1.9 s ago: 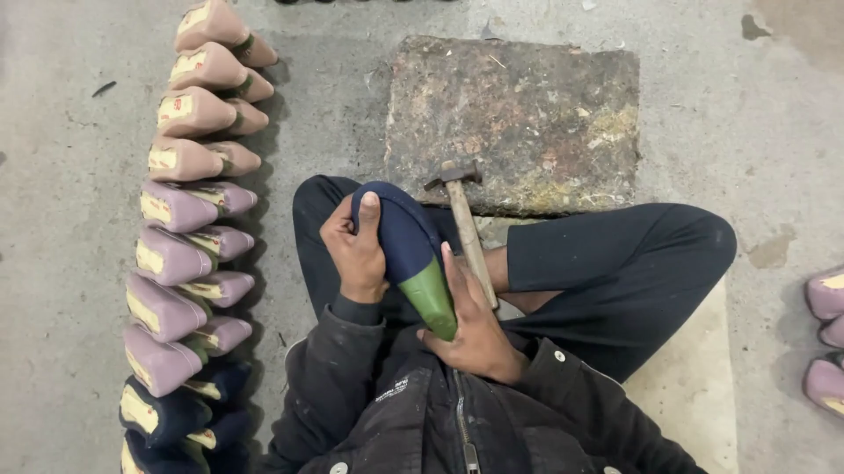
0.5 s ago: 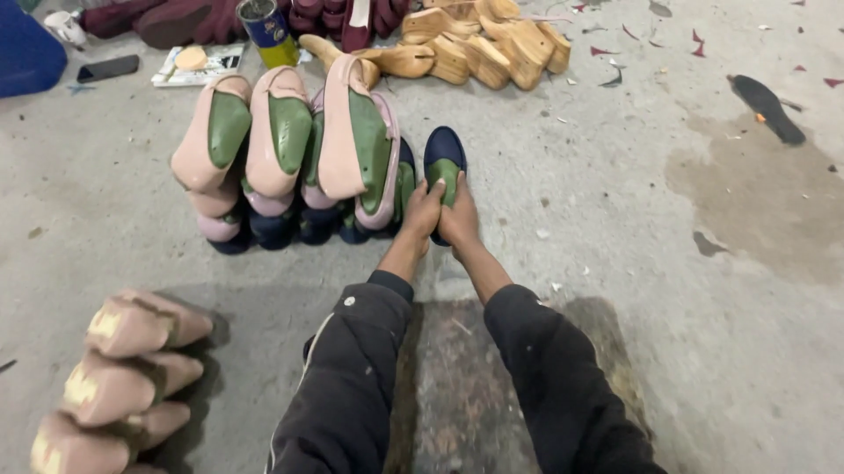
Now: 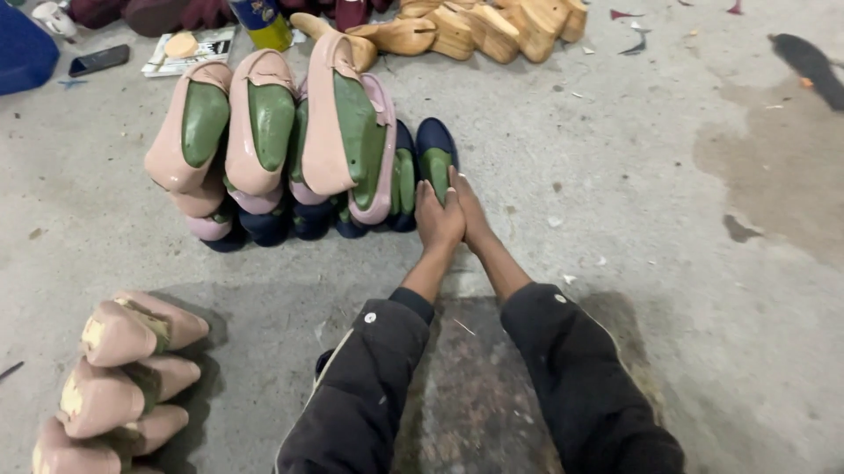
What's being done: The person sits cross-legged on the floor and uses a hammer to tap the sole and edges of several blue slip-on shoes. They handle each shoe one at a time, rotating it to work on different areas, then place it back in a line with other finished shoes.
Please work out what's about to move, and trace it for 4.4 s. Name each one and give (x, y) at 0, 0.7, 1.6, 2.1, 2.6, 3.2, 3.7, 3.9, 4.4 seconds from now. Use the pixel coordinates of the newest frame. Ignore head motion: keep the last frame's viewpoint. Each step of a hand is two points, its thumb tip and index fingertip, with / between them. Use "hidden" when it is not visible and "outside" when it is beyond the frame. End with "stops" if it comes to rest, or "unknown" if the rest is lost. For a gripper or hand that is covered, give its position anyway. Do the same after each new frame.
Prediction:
navy slip-on shoe on green last: (437, 163) (450, 198) (450, 198) (450, 198) hidden hidden hidden hidden hidden
left hand: (451, 190)/(427, 182) outside outside/(826, 393) outside outside outside outside outside outside
right hand: (445, 188)/(450, 162) (842, 422)/outside outside/(830, 442) outside outside outside outside outside outside

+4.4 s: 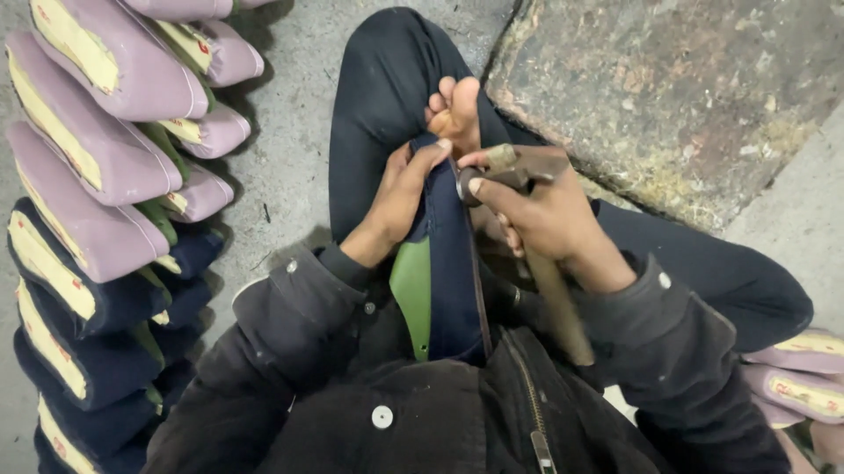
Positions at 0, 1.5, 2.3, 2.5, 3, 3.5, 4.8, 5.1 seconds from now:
navy slip-on shoe on green last: (442, 257) (491, 273) (444, 223) (438, 221) (436, 219) (437, 213) (425, 184) (477, 232)
wooden-handled hammer: (538, 244) (635, 413) (559, 321) (561, 298) (552, 270) (534, 200) (539, 234) (545, 243)
left hand: (451, 138)/(447, 160) (495, 297)/(504, 263) (478, 298)/(490, 309) (478, 296)/(488, 312) (479, 293)/(487, 296) (479, 285)/(498, 283) (411, 145)/(395, 58) (482, 193)/(475, 83)
right hand: (481, 183)/(467, 160) (578, 381)/(559, 335) (520, 305)/(510, 275) (514, 268)/(498, 239) (484, 232)/(479, 204) (460, 148)/(453, 152) (504, 177)/(470, 105) (536, 171)/(529, 67)

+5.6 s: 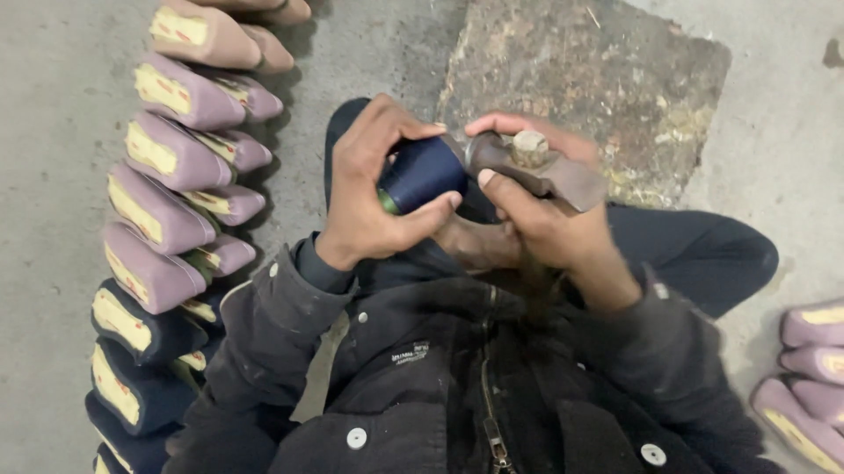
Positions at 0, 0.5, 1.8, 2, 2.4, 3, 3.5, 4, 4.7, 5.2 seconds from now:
navy slip-on shoe on green last: (425, 174) (456, 238) (402, 209) (410, 256) (397, 282) (384, 275) (411, 253) (418, 245) (414, 230) (430, 243)
wooden-handled hammer: (530, 200) (539, 236) (508, 253) (507, 282) (493, 311) (472, 282) (489, 290) (486, 275) (465, 206) (474, 208)
left hand: (464, 200)/(442, 133) (482, 253)/(473, 208) (430, 217)/(423, 173) (414, 295)/(425, 246) (374, 228)/(371, 208) (350, 228)/(377, 202) (398, 210)/(413, 167) (382, 172)/(399, 174) (392, 155)/(400, 170) (411, 161)/(422, 175)
right hand: (483, 171)/(470, 122) (506, 231)/(477, 183) (470, 212)/(461, 211) (479, 233)/(457, 236) (455, 270)/(441, 280) (449, 262)/(432, 268) (449, 296)/(436, 278) (433, 265)/(431, 266) (399, 165)/(402, 174) (409, 154)/(412, 157)

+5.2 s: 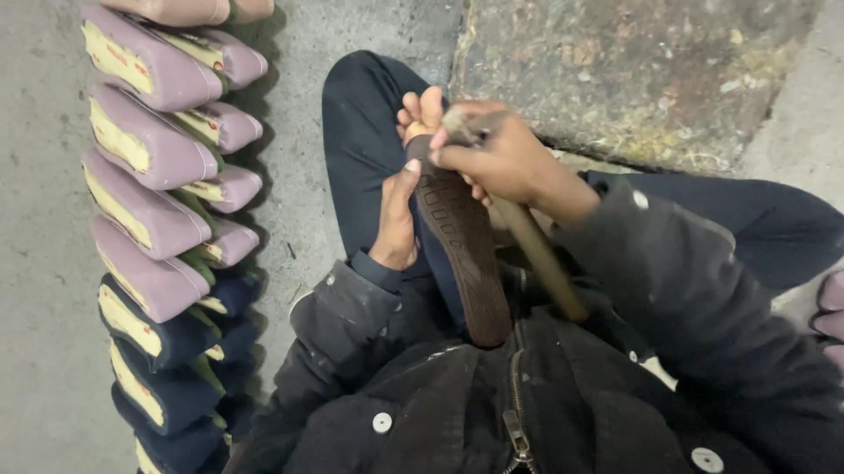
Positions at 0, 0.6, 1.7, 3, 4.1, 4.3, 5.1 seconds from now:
navy slip-on shoe on green last: (456, 244) (510, 216) (519, 218) (536, 221) (723, 152) (753, 95) outside
wooden-handled hammer: (512, 213) (578, 285) (580, 219) (594, 157) hidden hidden hidden
left hand: (435, 152)/(445, 161) (517, 130)/(530, 142) (509, 123)/(533, 140) (558, 136)/(563, 156) (779, 25)/outside outside outside
right hand: (433, 149)/(437, 151) (552, 249)/(553, 233) (554, 119)/(556, 154) (592, 96)/(623, 60) (757, 218)/(710, 184) (703, 176)/(730, 123) outside

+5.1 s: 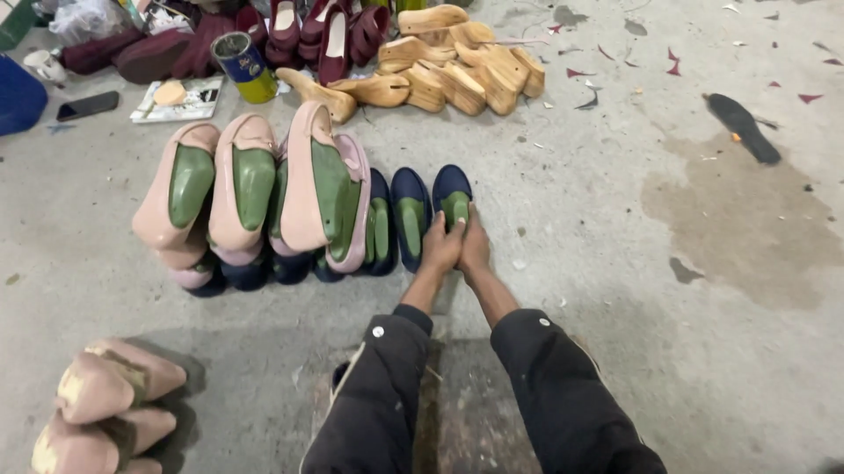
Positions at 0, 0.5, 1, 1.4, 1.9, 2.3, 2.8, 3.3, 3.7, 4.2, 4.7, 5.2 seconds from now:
navy slip-on shoe on green last: (452, 207) (455, 229) (455, 229) (455, 229) (455, 229) hidden hidden hidden hidden hidden hidden hidden
left hand: (465, 220)/(443, 211) (535, 260)/(523, 231) (818, 461)/(794, 434) outside (756, 458)/(737, 418) outside outside outside outside/(394, 467) outside outside outside
right hand: (457, 223)/(470, 201) (521, 258)/(534, 225) (776, 438)/(792, 403) outside outside outside outside outside outside outside outside outside

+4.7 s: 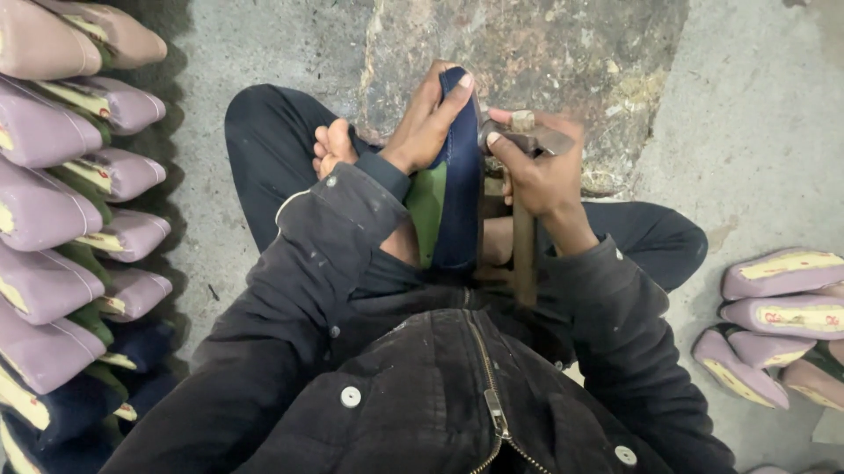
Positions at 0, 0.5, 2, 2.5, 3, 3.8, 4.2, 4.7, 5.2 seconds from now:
navy slip-on shoe on green last: (450, 175) (454, 182) (477, 197) (463, 193) (457, 185) (451, 178) (450, 186) (450, 185) (467, 201)
wooden-handled hammer: (524, 200) (542, 150) (564, 324) (540, 297) (545, 265) (546, 179) (552, 120) (536, 77) (514, 228)
left hand: (466, 90)/(475, 86) (470, 87)/(481, 65) (514, 236)/(474, 199) (484, 226)/(466, 212) (478, 263)/(476, 232) (473, 245)/(491, 223) (470, 263)/(489, 225) (465, 259)/(489, 224) (449, 128)/(405, 104)
right hand: (492, 128)/(488, 111) (487, 70)/(468, 66) (527, 276)/(518, 239) (504, 240)/(500, 218) (501, 193)/(497, 176) (477, 118)/(484, 126) (475, 107)/(505, 101) (478, 105)/(476, 97) (519, 153)/(504, 142)

